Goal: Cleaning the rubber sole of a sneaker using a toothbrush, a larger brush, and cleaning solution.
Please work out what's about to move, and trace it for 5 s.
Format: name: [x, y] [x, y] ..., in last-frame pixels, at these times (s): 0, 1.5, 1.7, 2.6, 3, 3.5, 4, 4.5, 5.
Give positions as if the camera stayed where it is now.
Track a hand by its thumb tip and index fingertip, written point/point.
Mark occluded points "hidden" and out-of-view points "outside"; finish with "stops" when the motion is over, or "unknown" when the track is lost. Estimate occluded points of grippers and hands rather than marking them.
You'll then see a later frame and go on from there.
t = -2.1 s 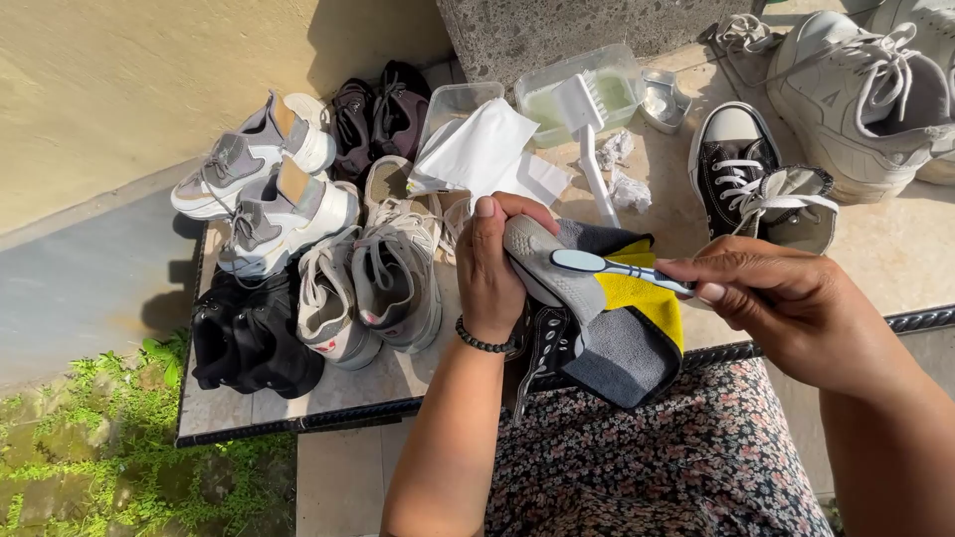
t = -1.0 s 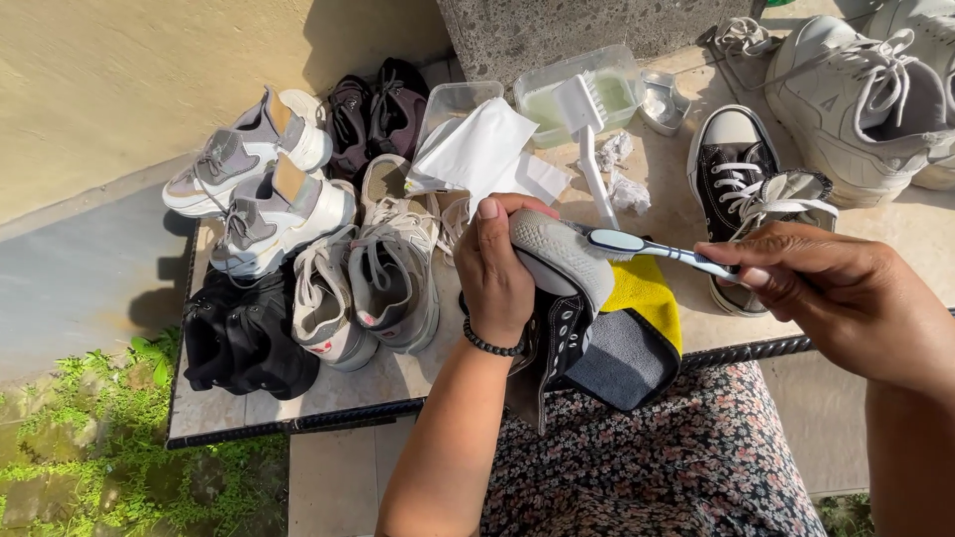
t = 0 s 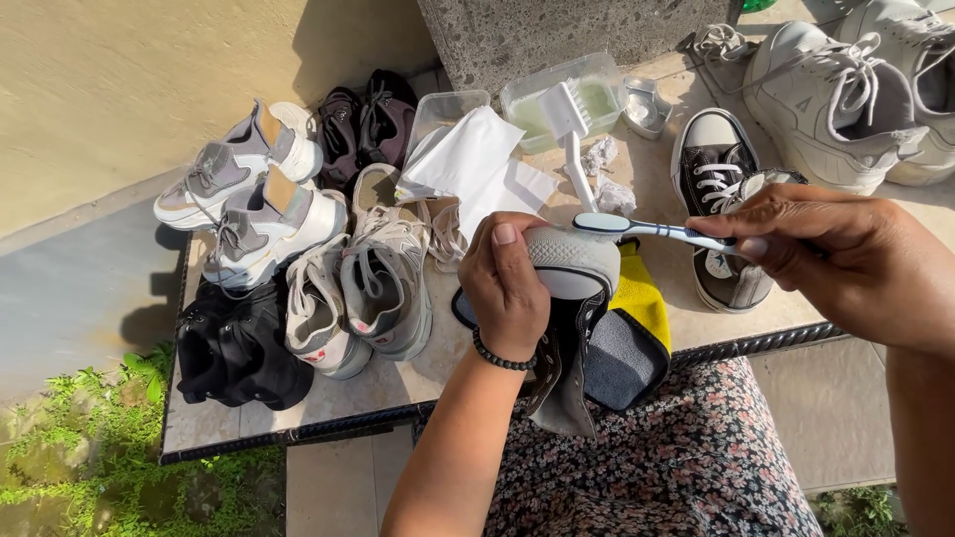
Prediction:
black high-top sneaker without laces: [567, 321] [568, 319] [564, 314] [521, 307] [547, 308] [570, 307] stops
blue and white toothbrush: [680, 234] [625, 236] [650, 238] [600, 287] [631, 248] [672, 250] [643, 286] [656, 279] [661, 268]
left hand: [503, 231]/[542, 231] [493, 226]/[532, 229] [491, 224]/[533, 224] [408, 230]/[459, 226] [450, 231]/[494, 224] [491, 221]/[527, 216] [502, 218]/[536, 207] [499, 221]/[534, 208] [489, 219]/[524, 210]
right hand: [742, 246]/[709, 230] [683, 252]/[646, 220] [708, 257]/[674, 224] [626, 303]/[611, 282] [669, 278]/[647, 243] [711, 275]/[686, 243] [675, 337]/[653, 310] [687, 326]/[664, 301] [693, 316]/[672, 294]

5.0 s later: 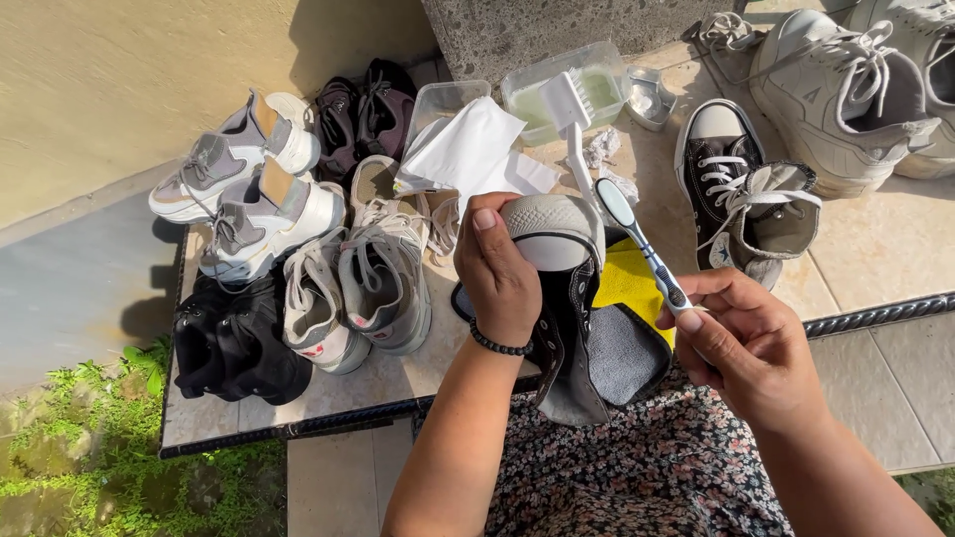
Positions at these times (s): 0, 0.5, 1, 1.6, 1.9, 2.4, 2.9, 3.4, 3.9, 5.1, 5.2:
blue and white toothbrush: [657, 267] [654, 269] [655, 270] [623, 284] [645, 272] [659, 271] [686, 261] [668, 261] [655, 279] [658, 282] [646, 283]
left hand: [480, 217]/[516, 207] [477, 218]/[512, 209] [482, 220]/[516, 210] [486, 221]/[519, 207] [474, 221]/[510, 208] [480, 216]/[518, 201] [494, 211]/[528, 196] [497, 205]/[530, 197] [498, 209]/[535, 201] [484, 216]/[522, 201] [491, 215]/[528, 202]
right hand: [688, 317]/[667, 294] [684, 320]/[666, 298] [683, 321]/[665, 298] [659, 336]/[638, 314] [678, 326]/[657, 303] [687, 321]/[667, 306] [704, 317]/[685, 290] [691, 316]/[673, 295] [672, 333]/[651, 301] [677, 327]/[661, 306] [666, 337]/[646, 314]

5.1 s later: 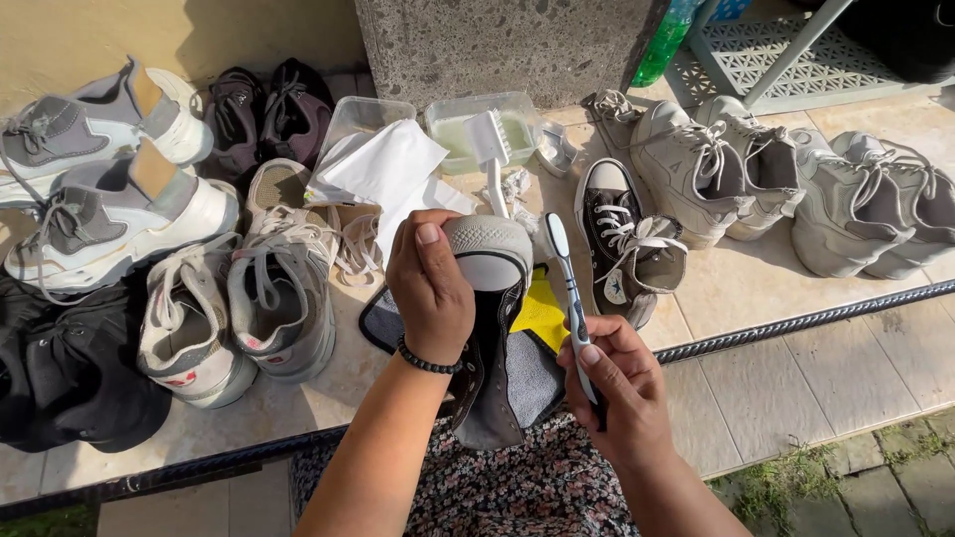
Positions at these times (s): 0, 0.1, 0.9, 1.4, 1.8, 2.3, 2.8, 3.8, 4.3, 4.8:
blue and white toothbrush: [575, 309] [568, 308] [557, 315] [555, 315] [554, 316] [587, 320] [595, 324] [547, 320] [529, 325] [534, 310]
left hand: [424, 233]/[458, 223] [432, 232]/[464, 224] [434, 232]/[469, 222] [433, 232]/[468, 222] [440, 237]/[476, 230] [436, 240]/[469, 226] [451, 238]/[482, 226] [417, 234]/[450, 220] [410, 240]/[443, 227] [411, 236]/[444, 228]
right hand: [590, 350]/[576, 331] [585, 358]/[567, 337] [569, 360]/[557, 343] [567, 357]/[555, 341] [580, 366]/[557, 345] [606, 372]/[582, 345] [608, 372]/[594, 351] [557, 364]/[543, 346] [533, 368]/[517, 346] [546, 344]/[531, 327]

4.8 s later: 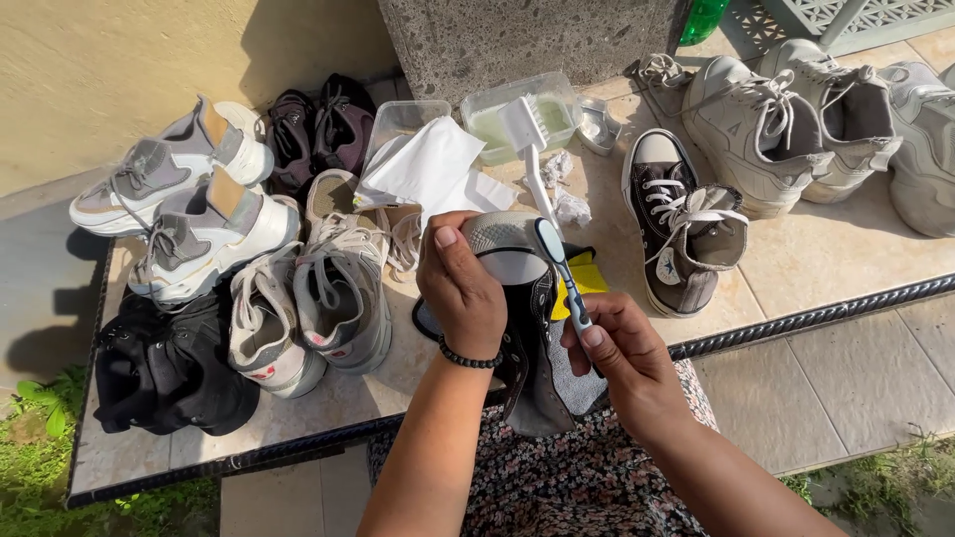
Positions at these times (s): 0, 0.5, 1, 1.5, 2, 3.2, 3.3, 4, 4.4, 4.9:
blue and white toothbrush: [575, 300] [596, 289] [608, 293] [609, 292] [622, 259] [643, 265] [626, 269] [626, 261] [612, 268] [597, 272]
left hand: [441, 237]/[476, 225] [437, 233]/[481, 227] [433, 233]/[478, 226] [434, 234]/[477, 227] [457, 234]/[494, 219] [458, 234]/[493, 220] [464, 234]/[500, 222] [464, 230]/[499, 218] [469, 235]/[504, 222] [445, 231]/[489, 223]
right hand: [588, 335]/[573, 317] [605, 311]/[592, 293] [618, 312]/[609, 298] [623, 313]/[611, 301] [655, 298]/[642, 257] [673, 300]/[656, 261] [662, 306]/[643, 266] [664, 295]/[645, 256] [644, 296]/[622, 258] [613, 301]/[602, 270]

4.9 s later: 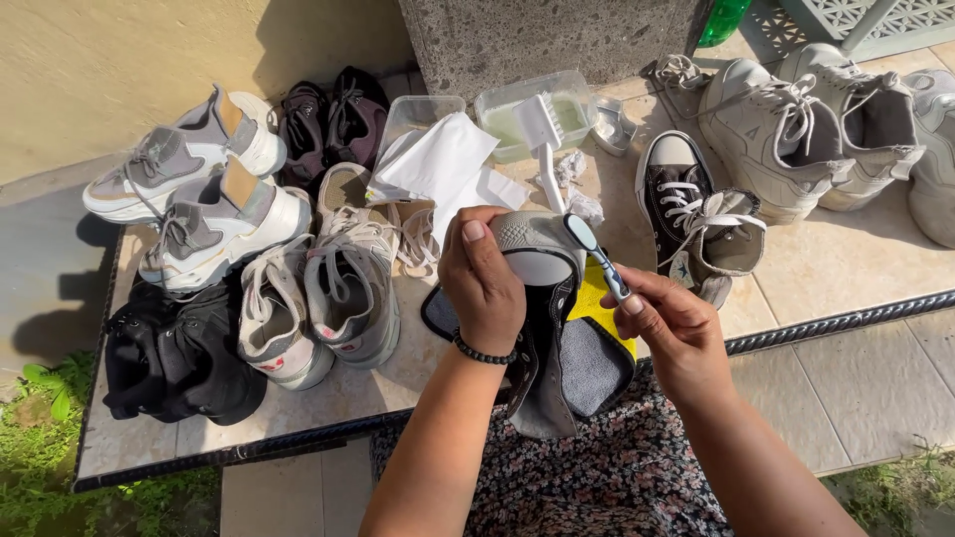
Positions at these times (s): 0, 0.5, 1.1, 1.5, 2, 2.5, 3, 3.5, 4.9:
black high-top sneaker without laces: [543, 316] [538, 318] [548, 315] [549, 312] [547, 313] [543, 310] [529, 310] [530, 309] [507, 318]
blue and white toothbrush: [612, 274] [597, 278] [621, 273] [611, 286] [623, 280] [622, 274] [612, 285] [614, 289] [584, 285]
left hand: [463, 228]/[507, 221] [455, 228]/[501, 225] [474, 221]/[519, 219] [479, 221]/[513, 214] [481, 224]/[515, 213] [467, 219]/[509, 214] [446, 221]/[488, 217] [447, 222]/[492, 220] [415, 221]/[461, 225]
right hand: [627, 304]/[617, 273] [609, 304]/[598, 275] [641, 302]/[633, 268] [640, 319]/[623, 284] [653, 321]/[639, 280] [643, 309]/[636, 276] [628, 312]/[618, 283] [626, 310]/[615, 284] [600, 310]/[589, 282]

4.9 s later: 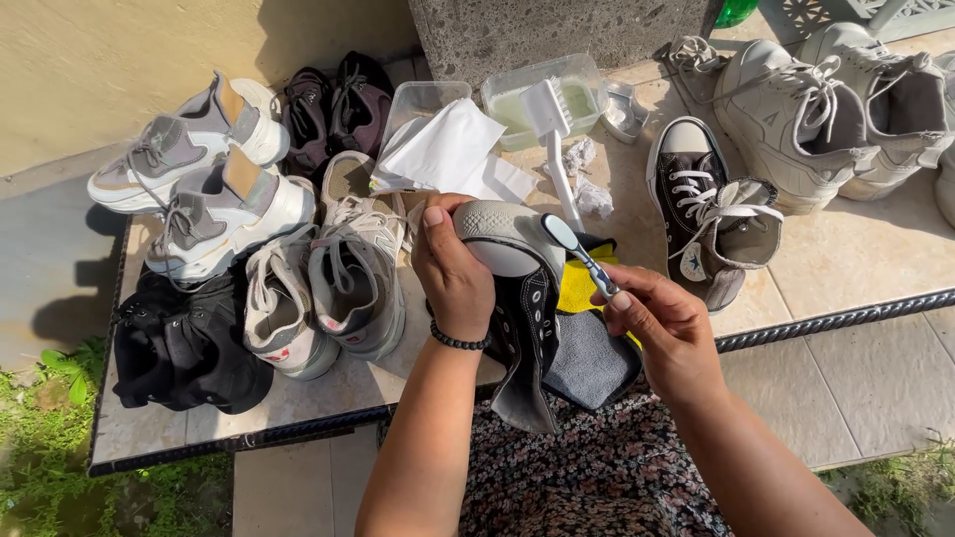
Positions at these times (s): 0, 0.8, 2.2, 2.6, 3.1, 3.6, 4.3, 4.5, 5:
black high-top sneaker without laces: [519, 306] [513, 308] [518, 313] [518, 313] [549, 316] [561, 302] [565, 300] [558, 299] [547, 293]
blue and white toothbrush: [597, 273] [612, 292] [548, 209] [690, 172] [832, 89] [610, 179] [612, 199] [658, 167] [648, 213]
grey and yellow cloth: [585, 319] [585, 319] [580, 349] [577, 307] [649, 262] [581, 217] [576, 242] [598, 265] [572, 270]
left hand: [426, 207]/[472, 211] [417, 210]/[466, 214] [424, 235]/[472, 229] [426, 228]/[473, 217] [489, 205]/[516, 208] [515, 199]/[535, 218] [501, 197]/[522, 218] [485, 196]/[508, 208] [471, 188]/[496, 201]
right hand: [614, 298]/[602, 270] [631, 321]/[619, 296] [550, 282]/[564, 245] [641, 202]/[643, 195] [728, 144]/[743, 124] [573, 198]/[574, 200] [558, 194]/[576, 204] [567, 174]/[569, 180] [541, 203]/[546, 179]

